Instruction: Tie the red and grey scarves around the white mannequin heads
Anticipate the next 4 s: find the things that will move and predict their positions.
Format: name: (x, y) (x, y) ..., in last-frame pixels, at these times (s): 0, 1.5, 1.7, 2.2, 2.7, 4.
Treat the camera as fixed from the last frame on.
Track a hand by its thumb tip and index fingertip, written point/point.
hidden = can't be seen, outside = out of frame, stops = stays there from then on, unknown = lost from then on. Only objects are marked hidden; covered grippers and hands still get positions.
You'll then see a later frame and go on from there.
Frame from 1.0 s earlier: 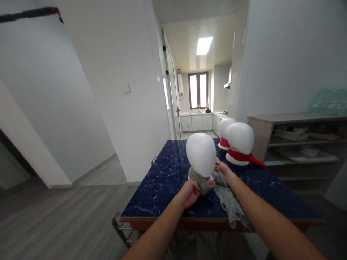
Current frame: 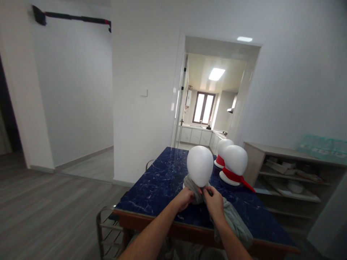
grey scarf: (228, 212) (226, 214) (227, 214) (207, 204) (198, 199) (214, 202)
left hand: (198, 197)/(201, 193) (197, 195)/(200, 193) (196, 197)/(197, 194) (200, 188)/(200, 185) (198, 190)/(201, 191) (191, 202)/(188, 175)
right hand: (205, 190)/(204, 192) (199, 193)/(203, 188) (203, 191)/(205, 187) (207, 189)/(207, 189) (207, 201)/(200, 189) (221, 202)/(223, 202)

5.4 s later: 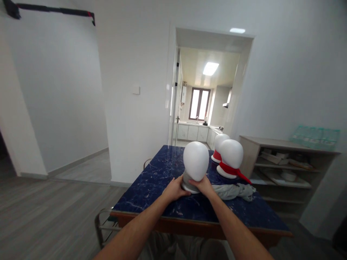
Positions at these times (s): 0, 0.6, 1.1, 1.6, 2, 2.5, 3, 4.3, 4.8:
grey scarf: (223, 191) (236, 190) (228, 191) (236, 193) (243, 195) (244, 192) (248, 195) stops
white mannequin head: (196, 165) (203, 163) (205, 163) (226, 168) (246, 172) (248, 173) stops
left hand: (190, 194)/(189, 174) (191, 196)/(191, 176) (190, 194)/(194, 182) (189, 189)/(189, 178) (189, 189)/(189, 180) stops
right hand: (190, 181)/(195, 169) (207, 184)/(214, 172) (197, 176)/(206, 167) unknown

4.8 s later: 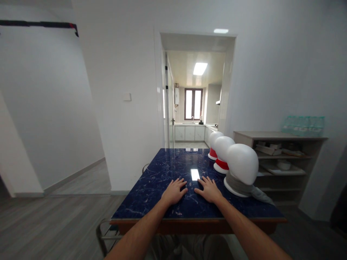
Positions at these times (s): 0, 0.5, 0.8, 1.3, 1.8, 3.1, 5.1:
white mannequin head: (242, 168) (242, 168) (242, 168) (241, 168) (237, 167) (188, 159) (188, 159)
left hand: (188, 189)/(187, 182) (188, 189)/(187, 182) (188, 189)/(187, 182) (188, 189)/(187, 182) (189, 190)/(188, 183) (185, 188)/(180, 176) (184, 187)/(181, 177)
right hand: (194, 190)/(198, 179) (195, 189)/(198, 180) (195, 188)/(197, 183) (226, 150)/(236, 140) (221, 153)/(230, 143) (201, 160)/(198, 158) unknown

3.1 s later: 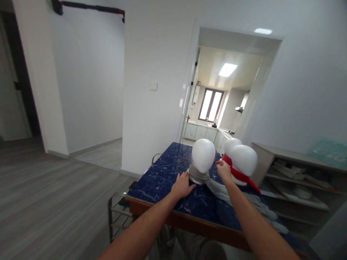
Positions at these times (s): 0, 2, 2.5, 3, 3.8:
grey scarf: (221, 191) hidden (241, 215) (248, 222) (215, 200)
left hand: (195, 186)/(191, 173) (193, 185)/(191, 174) (180, 174)/(182, 168) (181, 173)/(184, 171) (182, 174)/(184, 171)

